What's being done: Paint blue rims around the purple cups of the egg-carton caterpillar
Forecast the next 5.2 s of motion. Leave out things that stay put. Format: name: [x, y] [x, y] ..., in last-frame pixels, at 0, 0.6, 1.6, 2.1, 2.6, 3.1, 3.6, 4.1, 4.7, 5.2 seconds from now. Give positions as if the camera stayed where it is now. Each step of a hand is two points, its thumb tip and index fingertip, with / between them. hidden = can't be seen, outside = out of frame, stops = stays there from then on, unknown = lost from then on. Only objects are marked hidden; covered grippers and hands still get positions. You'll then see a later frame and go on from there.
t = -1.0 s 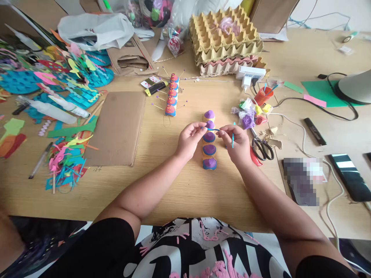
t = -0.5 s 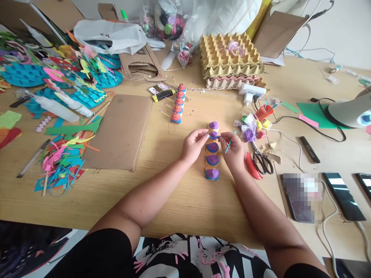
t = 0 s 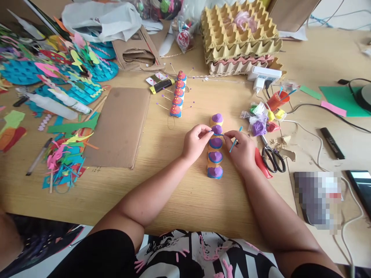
thin blue sculpting stick: [235, 141] [234, 140] [233, 139] [233, 137] [233, 135] stops
left hand: [212, 132]/[211, 131] [212, 133]/[210, 133] [210, 133]/[210, 133] [207, 133]/[209, 130] stops

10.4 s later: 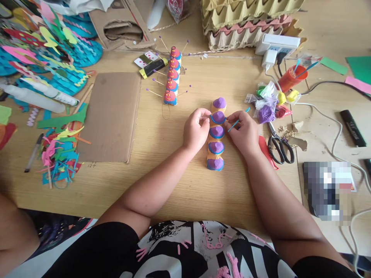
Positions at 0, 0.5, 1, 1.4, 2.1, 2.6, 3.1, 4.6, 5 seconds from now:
thin blue sculpting stick: [238, 120] [237, 121] [236, 123] [236, 122] [237, 122] [243, 121] [257, 113] [240, 119] [241, 119]
blue clay strip: [217, 124] [218, 124] [218, 124] [218, 124] [217, 125] [224, 123] [220, 120] [216, 114] [216, 115]
left hand: [205, 120]/[209, 115] [205, 121]/[209, 117] [205, 121]/[210, 117] [206, 121]/[210, 118] [207, 120]/[208, 115] [219, 117]/[221, 117] [216, 114]/[215, 118] [213, 111]/[213, 115] [212, 112]/[213, 115]
right hand: [223, 122]/[228, 121] [227, 125]/[225, 120] [227, 124]/[225, 120] [226, 122]/[225, 119] [224, 125]/[232, 125] [228, 122]/[237, 122] [276, 108]/[251, 107] [220, 120]/[223, 119] [220, 121]/[227, 120]

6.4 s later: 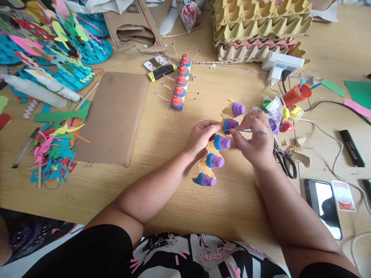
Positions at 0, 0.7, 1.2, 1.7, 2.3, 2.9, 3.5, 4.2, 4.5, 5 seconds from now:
thin blue sculpting stick: [248, 132] [248, 133] [249, 132] [248, 133] [250, 130] [251, 130] [253, 129] [255, 129] stops
left hand: [223, 123]/[221, 126] [224, 123]/[221, 127] [225, 124]/[222, 128] [226, 125]/[223, 128] [226, 127]/[224, 129] [226, 128]/[224, 130] [227, 129]/[226, 131] stops
right hand: [230, 129]/[234, 130] [228, 131]/[234, 132] [230, 129]/[235, 130] [228, 130]/[234, 132] [230, 127]/[236, 130] [231, 127]/[237, 130] [230, 127]/[240, 129] stops

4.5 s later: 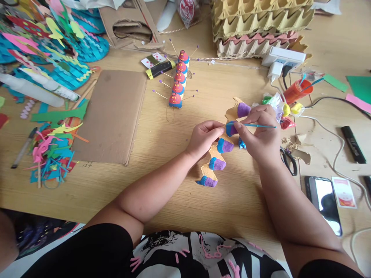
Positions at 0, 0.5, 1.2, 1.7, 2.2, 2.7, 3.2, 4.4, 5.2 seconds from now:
egg-carton strip with purple cups: [224, 145] [224, 145] [224, 146] [224, 147] [225, 148] [225, 147] [225, 147] [219, 139] [221, 136]
thin blue sculpting stick: [255, 126] [257, 125] [257, 124] [261, 123] [260, 122] [259, 122] [263, 121] [249, 131] [263, 122]
blue clay strip: [229, 129] [229, 129] [229, 129] [230, 130] [230, 129] [230, 129] [230, 129] [220, 120] [224, 123]
left hand: [226, 128]/[225, 131] [227, 128]/[225, 131] [227, 129]/[226, 132] [227, 129]/[226, 132] [227, 130]/[226, 133] [227, 130]/[226, 133] [229, 130]/[226, 132] [219, 114]/[219, 123] [220, 115]/[224, 121]
right hand: [233, 122]/[242, 126] [235, 123]/[242, 125] [234, 121]/[243, 124] [238, 120]/[245, 122] [237, 119]/[245, 122] [237, 121]/[244, 123] [246, 116]/[249, 121] [224, 132]/[237, 131] [250, 120]/[252, 124]

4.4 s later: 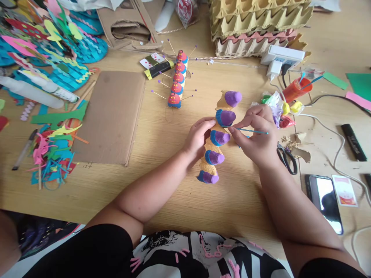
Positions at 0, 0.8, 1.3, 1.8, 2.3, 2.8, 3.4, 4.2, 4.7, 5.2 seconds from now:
thin blue sculpting stick: [248, 130] [262, 121] [248, 126] [248, 128] [253, 133] [253, 129] [253, 128] [256, 126] stops
blue clay strip: [219, 120] [223, 122] [223, 121] [221, 122] [223, 123] [224, 124] [225, 123] stops
left hand: [217, 114]/[218, 122] [219, 114]/[223, 120] [219, 114]/[222, 116] [212, 115]/[220, 110] [213, 118]/[223, 111] [214, 119]/[222, 117] [208, 117]/[222, 123] [212, 116]/[224, 120] stops
right hand: [223, 132]/[236, 130] [248, 119]/[251, 123] [232, 126]/[237, 127] [231, 126]/[233, 127] [233, 125]/[237, 131] [236, 126]/[238, 129] [237, 125]/[238, 128] [239, 123]/[241, 127] [243, 121]/[243, 126] [244, 123]/[243, 125]

